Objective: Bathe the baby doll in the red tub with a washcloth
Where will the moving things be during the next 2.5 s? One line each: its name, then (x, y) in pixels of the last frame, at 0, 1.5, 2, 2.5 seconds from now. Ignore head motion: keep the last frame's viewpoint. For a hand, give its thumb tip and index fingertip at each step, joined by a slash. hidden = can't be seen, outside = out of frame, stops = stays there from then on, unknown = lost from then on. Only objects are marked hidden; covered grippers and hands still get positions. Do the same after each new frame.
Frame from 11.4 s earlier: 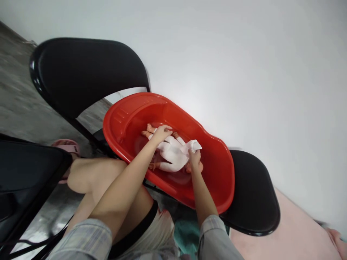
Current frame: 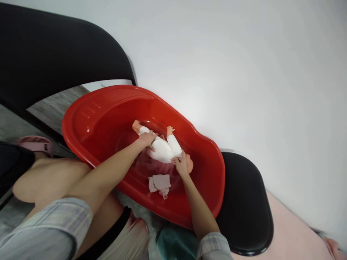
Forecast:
pale pink washcloth: (160, 184) (157, 187) (174, 182) (188, 177)
right hand: (176, 158)/(180, 150) (161, 197)/(159, 192) unknown

